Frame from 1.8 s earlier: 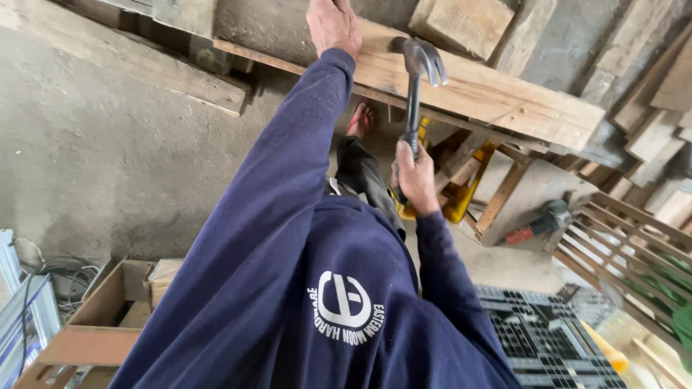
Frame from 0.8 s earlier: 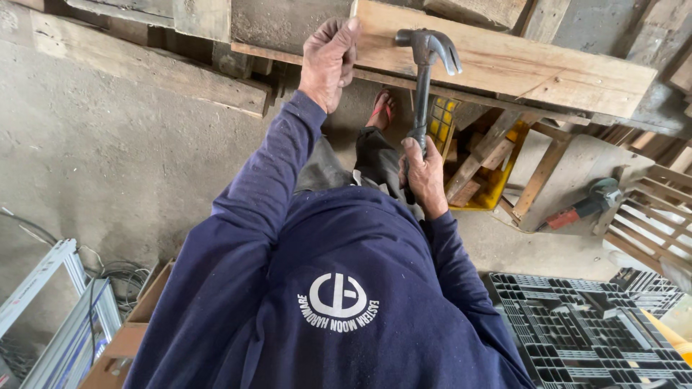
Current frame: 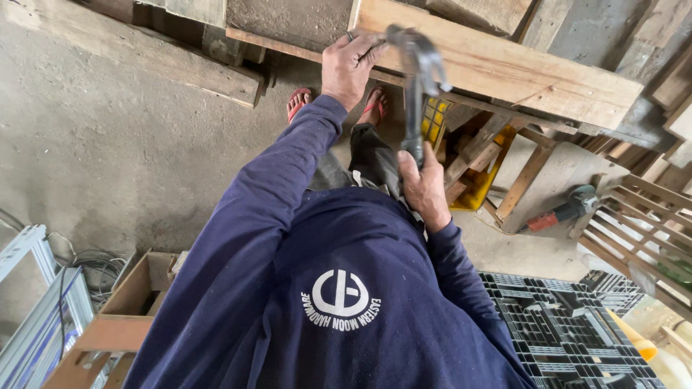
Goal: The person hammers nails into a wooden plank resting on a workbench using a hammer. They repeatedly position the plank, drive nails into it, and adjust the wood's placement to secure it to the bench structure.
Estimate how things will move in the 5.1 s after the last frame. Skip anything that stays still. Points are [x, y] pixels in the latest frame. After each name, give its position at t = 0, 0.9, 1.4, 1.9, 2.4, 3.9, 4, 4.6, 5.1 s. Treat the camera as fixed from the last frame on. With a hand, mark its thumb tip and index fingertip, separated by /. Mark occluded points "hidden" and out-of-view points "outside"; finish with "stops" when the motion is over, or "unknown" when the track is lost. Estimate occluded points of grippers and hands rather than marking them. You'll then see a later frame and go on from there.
claw hammer with black grip: [414, 108] [456, 155] [449, 127] [417, 100] [471, 82] hidden hidden hidden hidden
light wooden plank: [492, 65] [492, 65] [492, 65] [492, 65] [492, 65] [505, 42] [506, 42] [482, 71] [476, 71]
small steel nail: [379, 45] [381, 41] [381, 41] [381, 41] hidden outside outside [357, 30] hidden
left hand: [386, 46]/[382, 35] outside/[328, 6] [330, 0]/[328, 8] outside/[327, 5] outside [494, 21]/[472, 55] [495, 22]/[473, 55] [468, 78]/[440, 88] [513, 70]/[493, 48]
right hand: [402, 152]/[405, 149] [431, 144]/[422, 145] [416, 140]/[418, 141] [400, 143]/[404, 143] [461, 131]/[457, 133] [478, 56]/[496, 37] [477, 64]/[494, 46] [471, 101]/[494, 79] [466, 104]/[493, 79]

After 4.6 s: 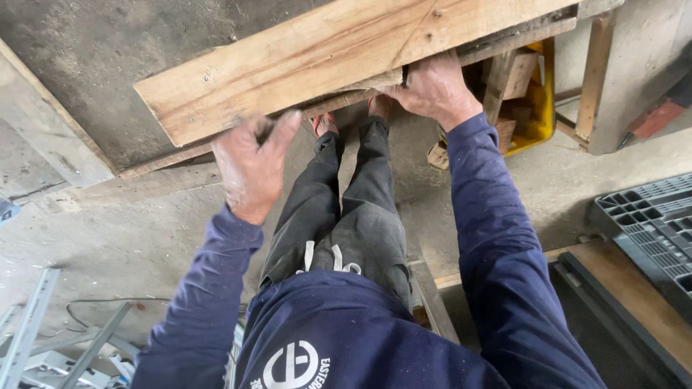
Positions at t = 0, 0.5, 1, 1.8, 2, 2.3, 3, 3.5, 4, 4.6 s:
light wooden plank: [373, 38] [353, 54] [376, 54] [366, 45] [385, 51] [395, 36] [347, 72] [357, 79] [353, 72] [368, 70]
left hand: [300, 107]/[283, 135] [367, 44]/[327, 34] [369, 79]/[341, 4] unknown
right hand: [379, 84]/[391, 39] [381, 87]/[394, 36] [385, 90]/[380, 60] [385, 82]/[406, 69] [410, 56]/[411, 53] [420, 54]/[393, 62] [389, 73]/[380, 63] [379, 84]/[398, 60] [405, 55]/[408, 49] [379, 87]/[398, 62]

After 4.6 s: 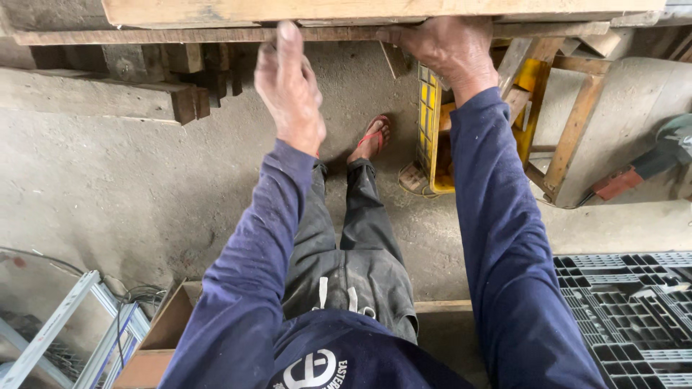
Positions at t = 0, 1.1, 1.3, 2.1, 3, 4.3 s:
light wooden plank: [378, 8] [362, 7] [356, 5] [353, 10] [371, 5] [369, 3]
left hand: [290, 37]/[295, 44] [297, 38]/[293, 50] [282, 10]/[280, 31] [283, 7]/[282, 27] outside/[287, 7] outside/[286, 9]
right hand: [384, 34]/[412, 17] [391, 40]/[417, 29] [390, 32]/[407, 18] [387, 29]/[412, 15] [382, 34]/[408, 3] [389, 39]/[414, 5]

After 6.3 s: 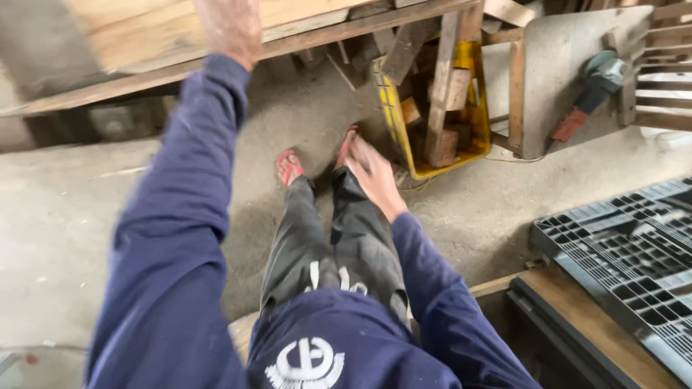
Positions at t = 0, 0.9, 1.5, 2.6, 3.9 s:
light wooden plank: [276, 11] outside outside [305, 13] [297, 27]
left hand: outside/[264, 3] [266, 189]/[272, 193] [274, 183]/[280, 186] [288, 36]/[266, 24] [284, 36]/[279, 41]
right hand: [348, 161]/[356, 142] [370, 41]/outside [351, 78]/[340, 30] outside outside

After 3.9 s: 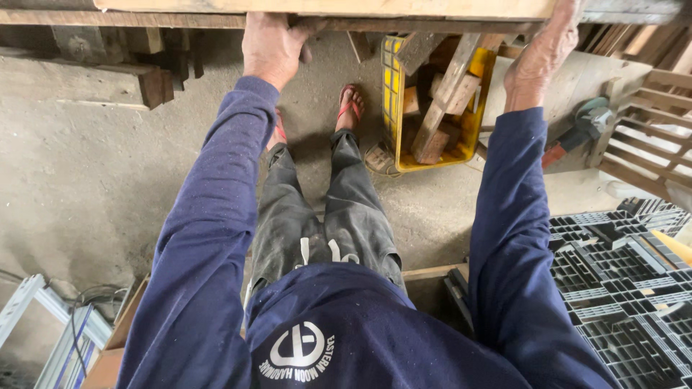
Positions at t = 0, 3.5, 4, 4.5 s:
light wooden plank: [330, 5] [355, 1] outside outside
right hand: [569, 5]/[566, 7] [418, 27]/[413, 22] [399, 72]/[412, 29] [452, 1]/outside

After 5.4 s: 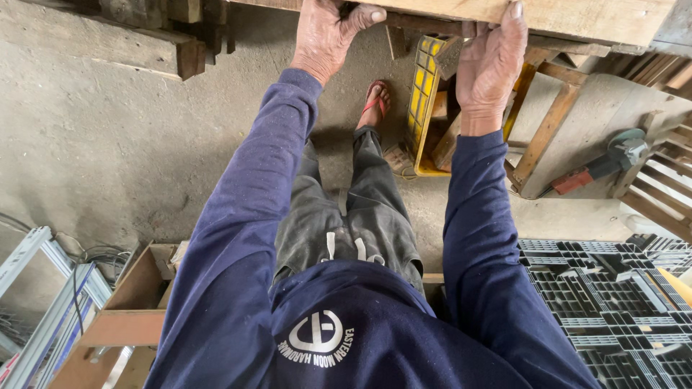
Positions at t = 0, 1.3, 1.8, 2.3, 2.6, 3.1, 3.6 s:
claw hammer with black grip: hidden hidden hidden outside [690, 107] [648, 116] [652, 133]
light wooden plank: [460, 6] [452, 9] [466, 2] outside outside [424, 7] [453, 3]
left hand: [383, 24]/[373, 5] [388, 19]/[370, 8] outside/[362, 29] outside/[366, 6] outside/[358, 9] outside/[357, 7] outside/[356, 9]
right hand: [513, 22]/outside [516, 20]/[506, 28] unknown

